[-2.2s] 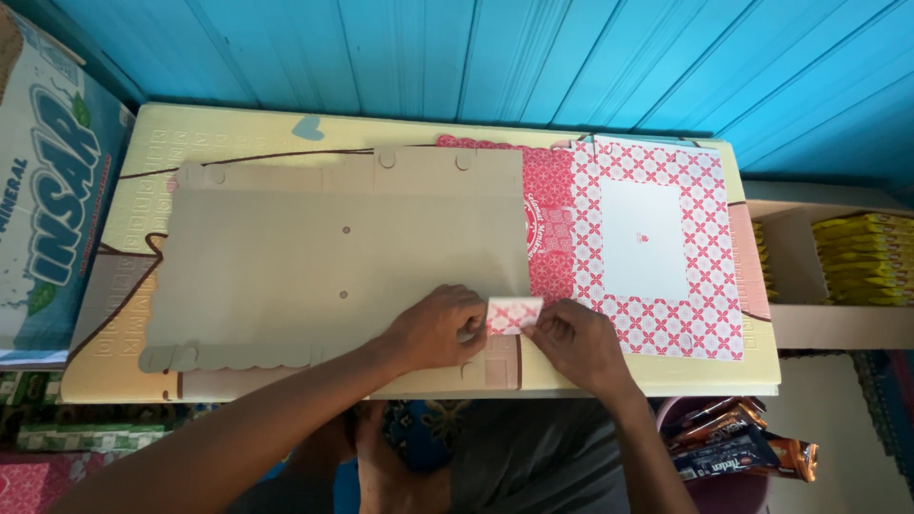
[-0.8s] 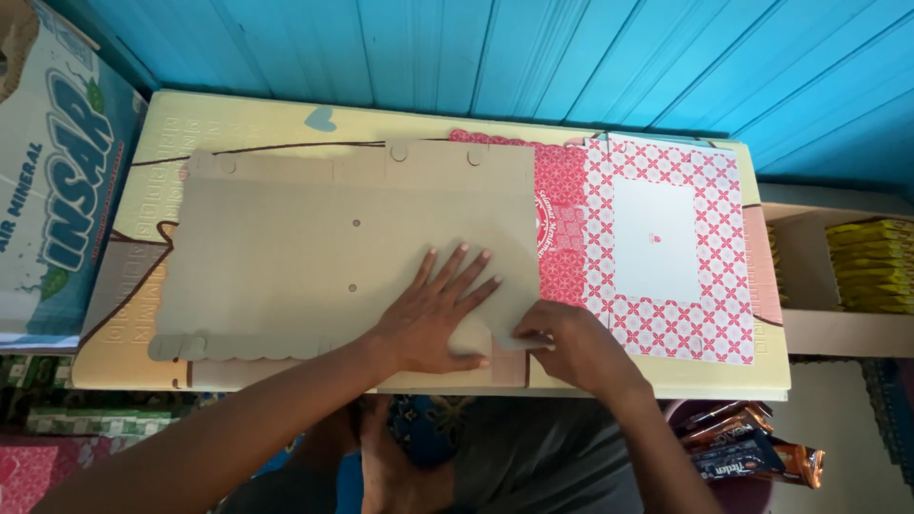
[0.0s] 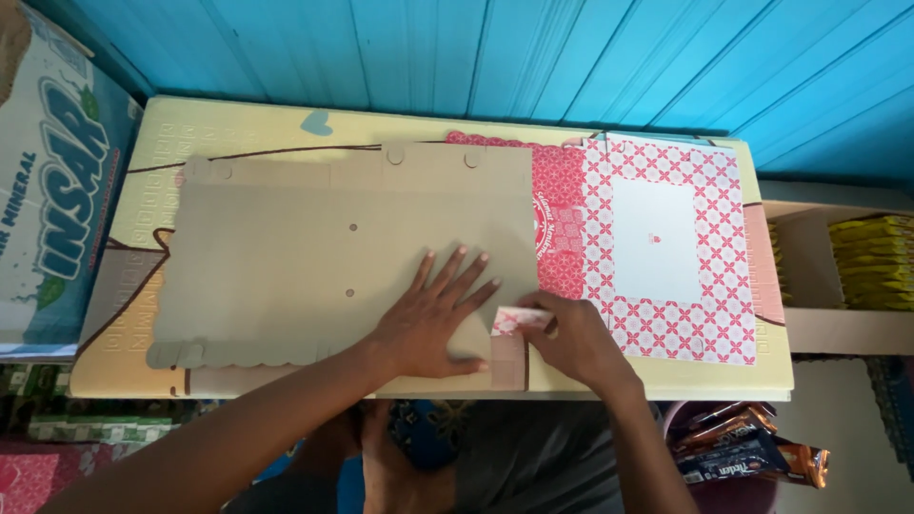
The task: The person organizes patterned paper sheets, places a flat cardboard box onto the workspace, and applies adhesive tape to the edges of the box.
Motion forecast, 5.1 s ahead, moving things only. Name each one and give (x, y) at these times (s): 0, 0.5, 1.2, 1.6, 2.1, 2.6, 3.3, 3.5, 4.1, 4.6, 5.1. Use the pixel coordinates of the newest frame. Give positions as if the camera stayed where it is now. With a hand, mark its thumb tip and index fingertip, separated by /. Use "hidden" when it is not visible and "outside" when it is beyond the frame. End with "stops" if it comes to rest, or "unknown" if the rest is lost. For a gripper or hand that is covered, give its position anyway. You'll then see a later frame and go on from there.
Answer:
left hand: (484, 368)/(497, 282) (495, 367)/(510, 295) (524, 360)/(526, 342) (523, 326)/(523, 316) (516, 346)/(517, 348) (508, 331)/(513, 324) (508, 348)/(516, 347) (509, 330)/(507, 317) (510, 360)/(515, 354) (509, 330)/(511, 321) (506, 352)/(516, 351)
right hand: (527, 336)/(519, 312) (529, 378)/(541, 313) (524, 375)/(538, 316) (539, 380)/(550, 316) (593, 485)/(579, 448) (596, 476)/(579, 436) stops

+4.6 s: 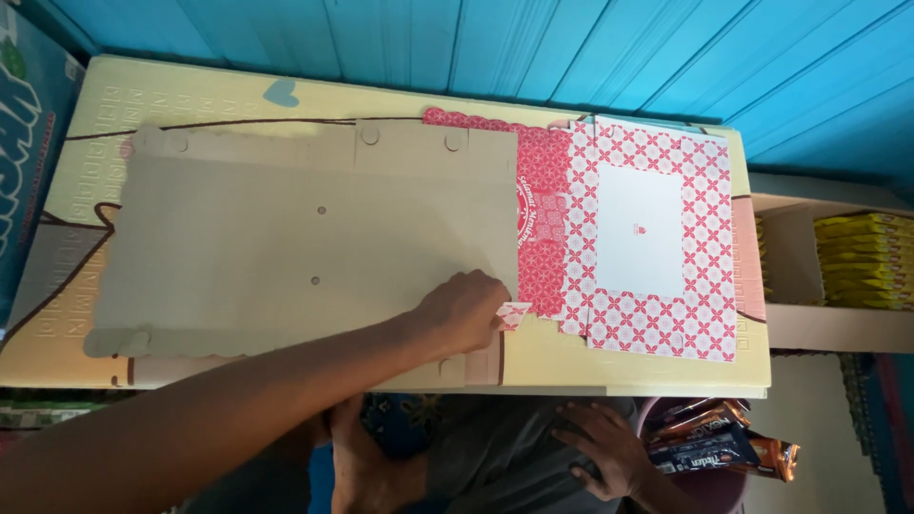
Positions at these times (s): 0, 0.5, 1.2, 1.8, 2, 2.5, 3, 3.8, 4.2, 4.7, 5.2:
left hand: (488, 325)/(490, 315) (483, 348)/(494, 347) (495, 337)/(500, 329) (487, 324)/(490, 309) (498, 333)/(491, 320) (467, 351)/(472, 333) (469, 335)/(462, 331) (467, 343)/(464, 304) stops
right hand: (572, 470)/(556, 432) (573, 472)/(557, 432) (573, 471)/(558, 433) (574, 470)/(557, 434) (573, 470)/(556, 431) (532, 382)/(560, 353) (497, 334)/(520, 332) (501, 334)/(522, 331) (500, 332)/(521, 330) (500, 333)/(521, 328) (490, 341)/(484, 336)

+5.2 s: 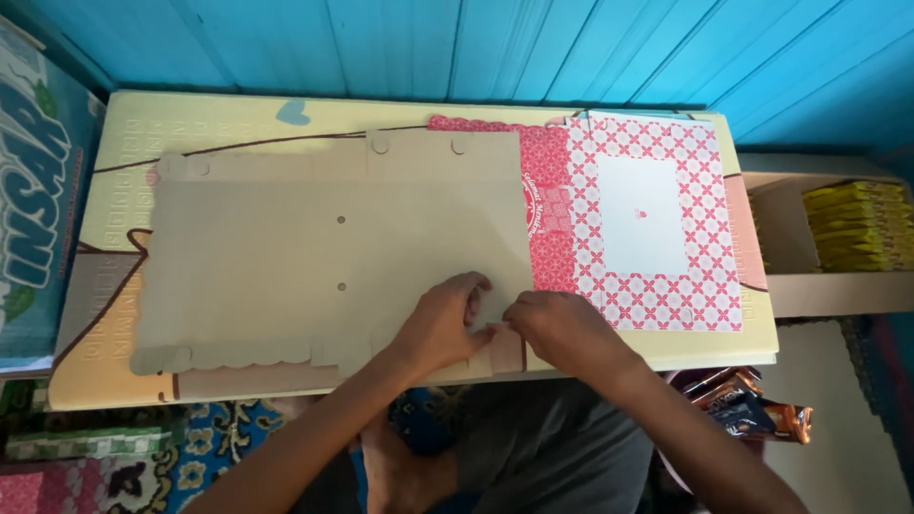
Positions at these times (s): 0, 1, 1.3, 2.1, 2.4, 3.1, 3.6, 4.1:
flat die-cut cardboard box: (341, 253) (371, 255) (393, 261) stops
left hand: (494, 333)/(486, 291) (485, 381)/(484, 314) (465, 388)/(461, 321) (464, 387)/(467, 336) (475, 385)/(466, 335) (455, 359)/(460, 331) (453, 357)/(461, 336) (455, 363)/(467, 330)
right hand: (518, 327)/(512, 323) (553, 311)/(551, 303) (578, 329)/(571, 311) (536, 380)/(518, 328) (533, 364)/(516, 323) (530, 360)/(508, 326) (517, 358)/(496, 326) (503, 353)/(483, 330)

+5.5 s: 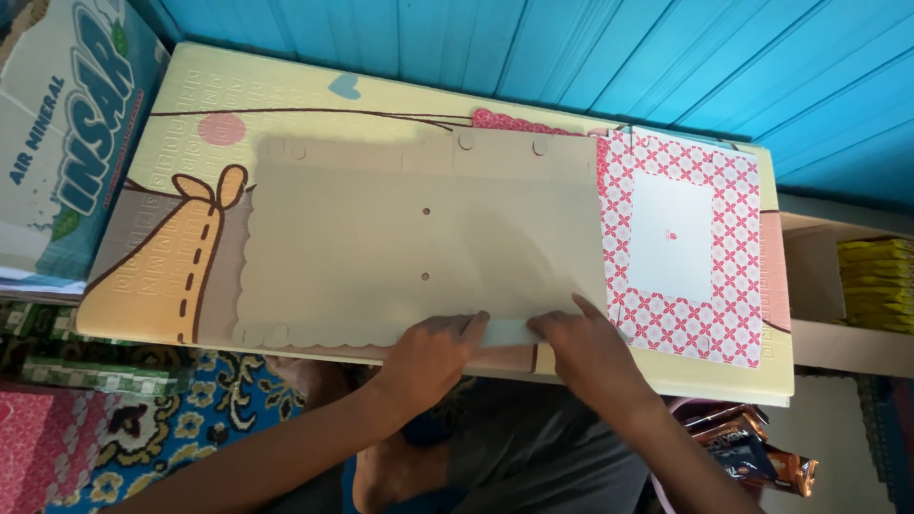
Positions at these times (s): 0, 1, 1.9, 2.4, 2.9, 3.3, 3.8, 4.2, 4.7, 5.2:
left hand: (465, 339)/(488, 312) (453, 345)/(452, 276) (460, 346)/(459, 276) (467, 346)/(457, 277) (465, 345)/(458, 276) (466, 347)/(458, 273) (467, 345)/(457, 274) (467, 343)/(457, 272) (463, 343)/(458, 271) (471, 332)/(467, 285)
right hand: (559, 343)/(535, 325) (522, 354)/(500, 331) (469, 364)/(470, 328) (467, 339)/(463, 326) (471, 348)/(466, 329) (480, 328)/(474, 319) (520, 317)/(518, 310) (544, 331)/(539, 320) (548, 344)/(536, 321) (558, 336)/(550, 309)

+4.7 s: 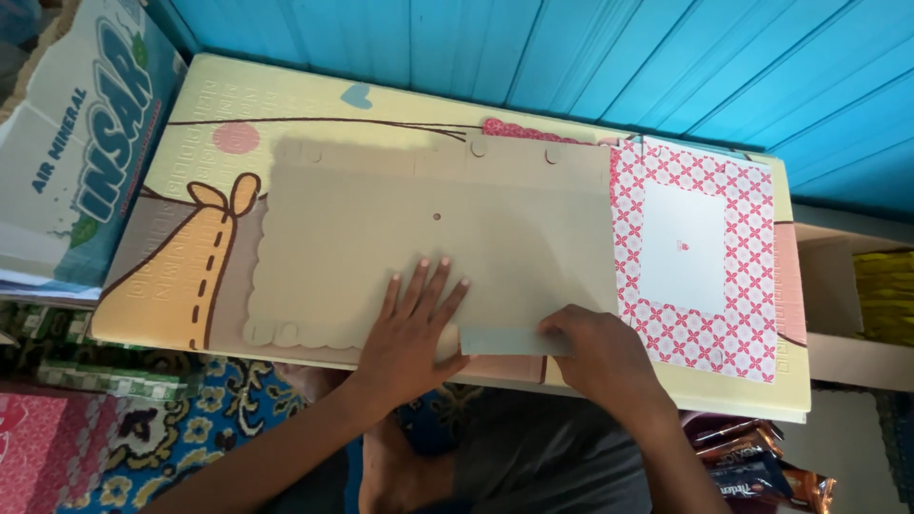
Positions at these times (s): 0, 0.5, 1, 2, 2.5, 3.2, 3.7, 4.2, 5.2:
left hand: (472, 352)/(467, 281) (480, 341)/(476, 294) (478, 325)/(467, 323) (482, 318)/(485, 329) (490, 312)/(483, 323) (489, 317)/(475, 322) (489, 321)/(477, 310) (477, 317)/(465, 309) (471, 319)/(462, 308)
right hand: (557, 354)/(545, 331) (567, 346)/(558, 318) (554, 339)/(555, 329) (535, 313)/(538, 324) (538, 327)/(531, 316) (527, 330)/(523, 310) (519, 323)/(521, 303) (508, 323)/(505, 297) (496, 319)/(502, 300)

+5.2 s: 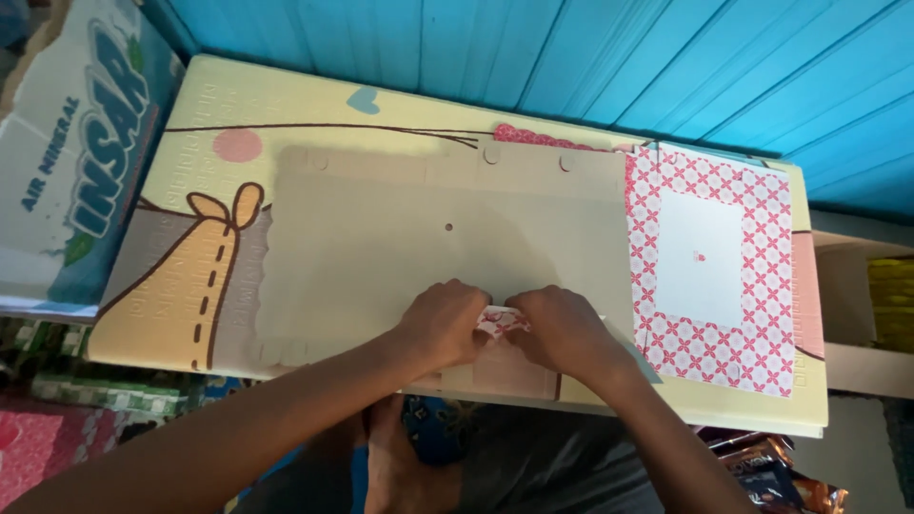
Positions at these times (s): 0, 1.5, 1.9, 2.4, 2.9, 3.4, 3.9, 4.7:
right hand: (510, 335)/(516, 314) (568, 335)/(560, 310) (578, 336)/(566, 310) (576, 335)/(566, 308) (537, 336)/(529, 308) (509, 340)/(511, 315) (529, 335)/(529, 308) (575, 338)/(574, 310)

